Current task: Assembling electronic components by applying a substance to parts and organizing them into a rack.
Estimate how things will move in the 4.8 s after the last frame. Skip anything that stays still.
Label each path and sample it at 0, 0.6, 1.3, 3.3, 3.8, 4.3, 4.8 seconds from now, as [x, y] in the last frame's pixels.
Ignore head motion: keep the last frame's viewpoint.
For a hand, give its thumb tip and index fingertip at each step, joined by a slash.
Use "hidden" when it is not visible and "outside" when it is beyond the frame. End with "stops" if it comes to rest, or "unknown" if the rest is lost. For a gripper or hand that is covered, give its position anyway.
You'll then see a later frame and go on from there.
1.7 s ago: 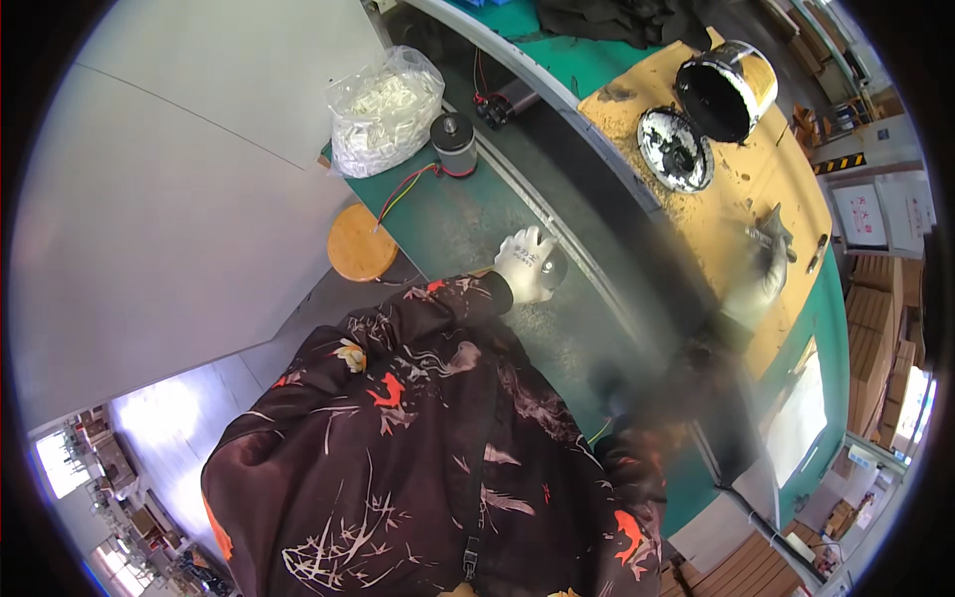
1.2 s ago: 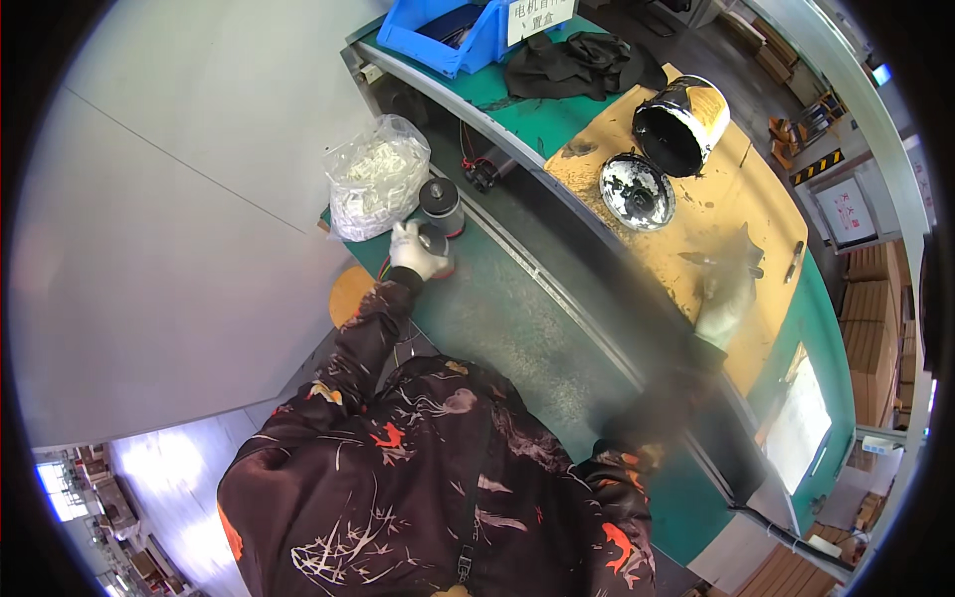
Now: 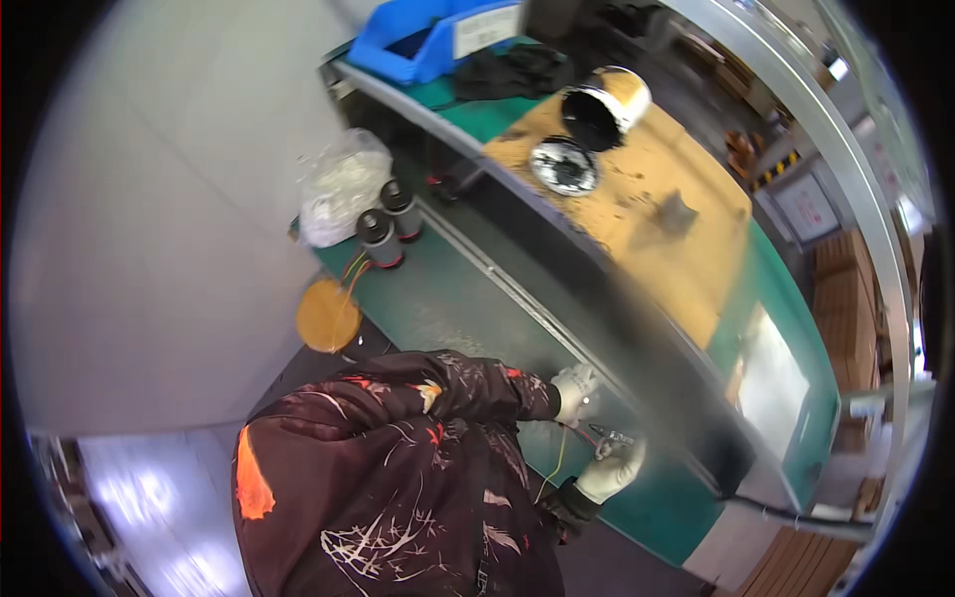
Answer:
grey cylindrical motor with wires: [588, 394] [477, 295] [475, 289] [475, 289] [475, 289] [475, 289] [475, 301]
black marker-like applicator: [612, 437] [617, 163] [548, 235] [608, 183] [520, 314] [534, 315] [636, 219]
left hand: [578, 422]/[596, 385] [470, 332]/[471, 287] [354, 404]/[349, 407] unknown
right hand: [642, 441]/[631, 433] [617, 152]/[619, 155] [558, 220]/[564, 222] [604, 173]/[610, 173] [521, 303]/[526, 305] [546, 305]/[550, 307] [670, 220]/[656, 222]

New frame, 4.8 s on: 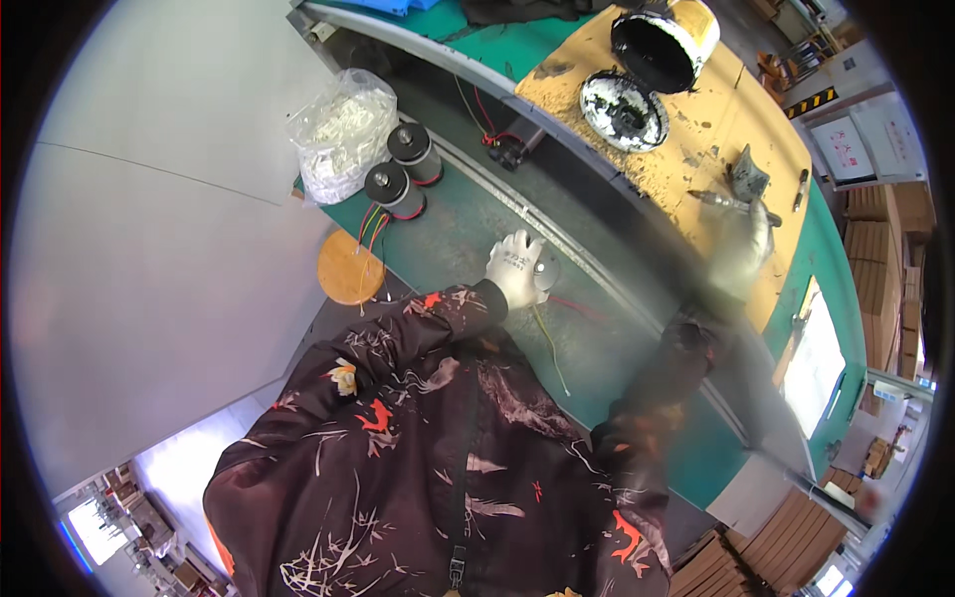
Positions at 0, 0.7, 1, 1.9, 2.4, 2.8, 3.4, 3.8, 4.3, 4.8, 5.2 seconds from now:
grey cylindrical motor with wires: [540, 272] [504, 184] [483, 184] stops
grey cylindrical motor with wires: [516, 145] [516, 145] [516, 145] [583, 180] [552, 291] [606, 285] [610, 312] [615, 337] [608, 328] stops
black marker-like applicator: [734, 206] [763, 242] [749, 226] [765, 241] [757, 236] [770, 244] [767, 233] [772, 225] [765, 223] hidden hidden
open can of black paint: [666, 45] [666, 45] [666, 45] [666, 45] [666, 45] [666, 45] [666, 45] [666, 45] [666, 45] [666, 45] [696, 64]
left hand: [549, 295]/[551, 246] [510, 212]/[529, 184] [500, 249]/[494, 240] [555, 211]/[552, 209] [569, 257]/[547, 223] [594, 295]/[593, 260] [601, 328]/[609, 279] [615, 352]/[611, 302] [566, 345]/[560, 325] [609, 32]/[603, 19] [699, 24]/[693, 41]
right hand: [772, 220]/[756, 216] [785, 242]/[769, 229] [777, 231]/[761, 218] [782, 242]/[770, 227] [785, 245]/[773, 230] [790, 244]/[777, 228] [789, 234]/[774, 218] [791, 235]/[779, 212] [753, 218]/[768, 212] [751, 159]/[779, 165] [715, 70]/[714, 51]

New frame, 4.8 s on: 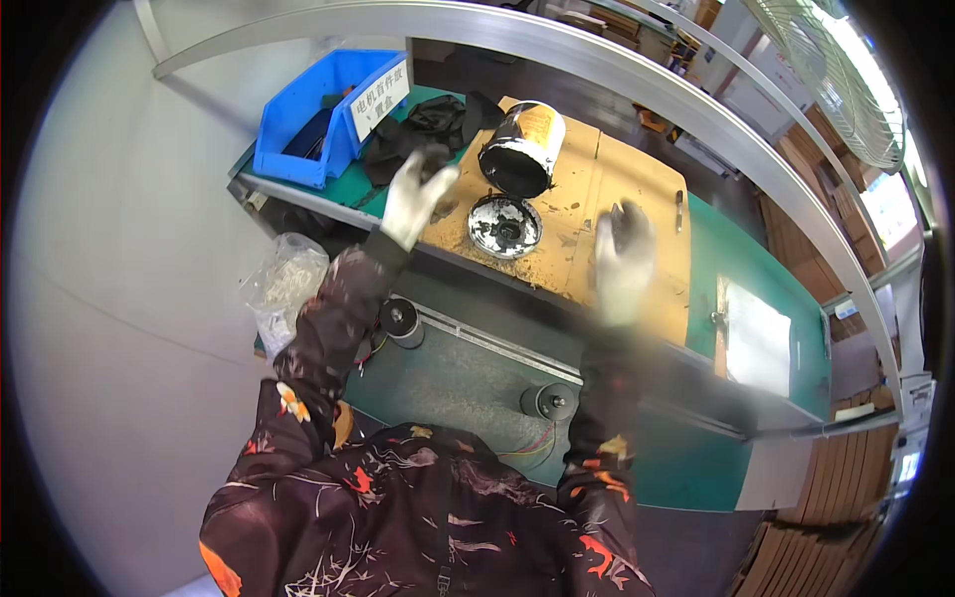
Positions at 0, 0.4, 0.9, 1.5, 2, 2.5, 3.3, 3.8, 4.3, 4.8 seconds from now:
open can of black paint: [522, 148] [530, 155] [524, 137] [498, 199] [509, 188] [536, 177] [526, 168] [527, 184] [518, 185] [517, 184]
left hand: [449, 171]/[444, 158] [519, 121]/[522, 136] [487, 135]/[496, 78] [450, 195]/[528, 145] [470, 173]/[541, 171] [508, 158]/[582, 169] [508, 143]/[573, 170] [501, 164]/[563, 187] [486, 171]/[568, 174] [484, 162]/[565, 177]
right hand: [591, 213]/[618, 201] [545, 152]/[541, 136] [551, 140]/[536, 122] [559, 134]/[515, 148] [721, 260]/[694, 240] [678, 275]/[657, 279] [681, 277]/[660, 288] [682, 278]/[662, 294] [669, 266]/[659, 274] [668, 266]/[658, 276]

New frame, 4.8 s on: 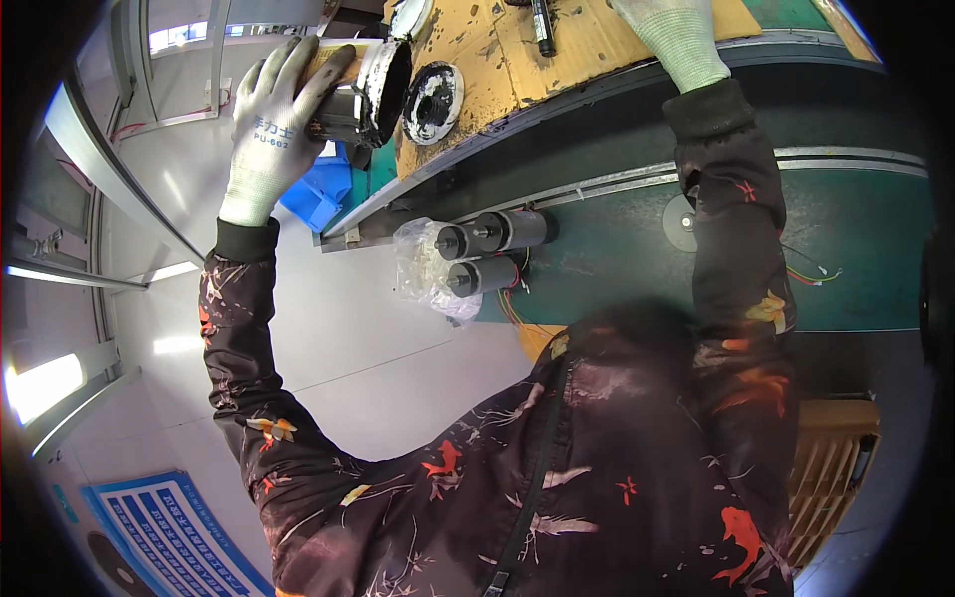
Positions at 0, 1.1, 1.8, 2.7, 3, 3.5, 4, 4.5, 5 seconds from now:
left hand: [312, 117]/[344, 49] [320, 122]/[344, 54] [315, 123]/[328, 56] [321, 129]/[325, 60] [320, 126]/[319, 58] [319, 126]/[327, 55] [319, 116]/[325, 51] [319, 112]/[327, 46] [310, 117]/[322, 52]

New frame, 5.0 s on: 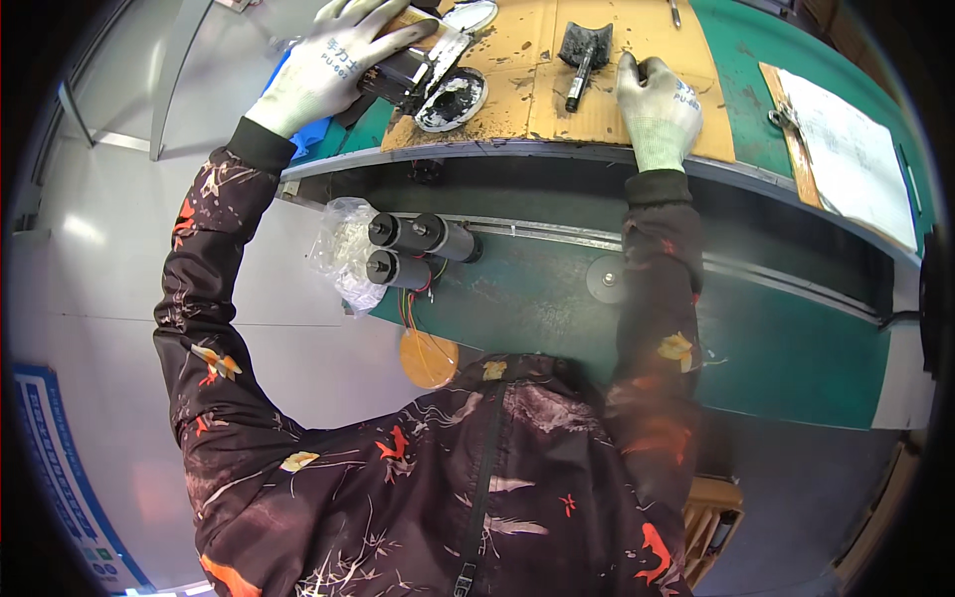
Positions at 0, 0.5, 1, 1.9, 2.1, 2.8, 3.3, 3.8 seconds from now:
left hand: [372, 63]/[425, 20] [368, 67]/[419, 23] [362, 70]/[411, 22] [361, 76]/[404, 27] [358, 79]/[403, 30] [360, 76]/[396, 25] [366, 76]/[400, 22] [366, 82]/[396, 24]

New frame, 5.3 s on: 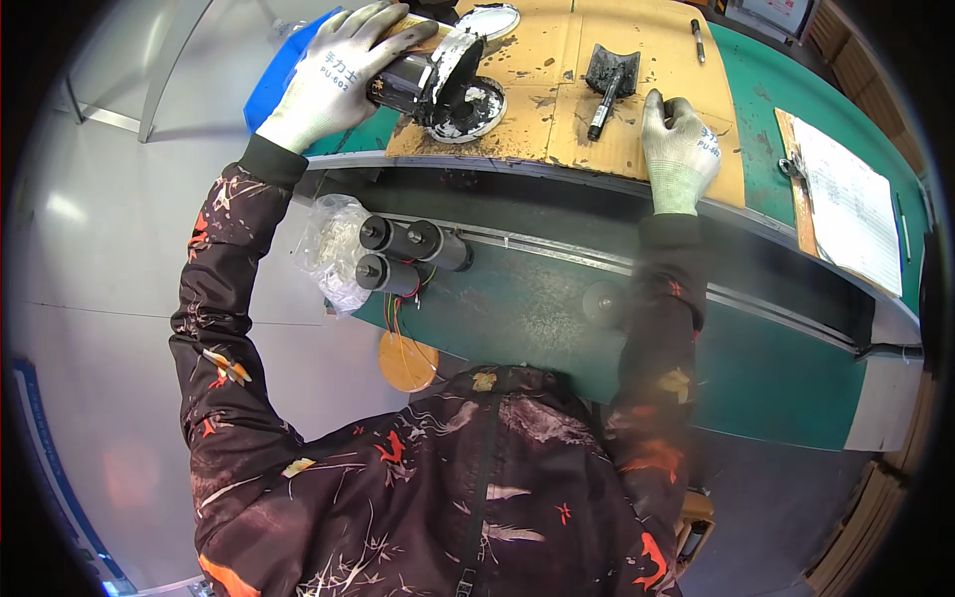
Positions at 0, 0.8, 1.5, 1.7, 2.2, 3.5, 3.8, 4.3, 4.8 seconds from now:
left hand: [386, 84]/[431, 24] [386, 78]/[438, 16] [381, 80]/[433, 22] [386, 77]/[435, 20] [384, 78]/[434, 21] [382, 80]/[433, 28] [381, 78]/[430, 26] [383, 78]/[435, 22] [377, 88]/[410, 25]

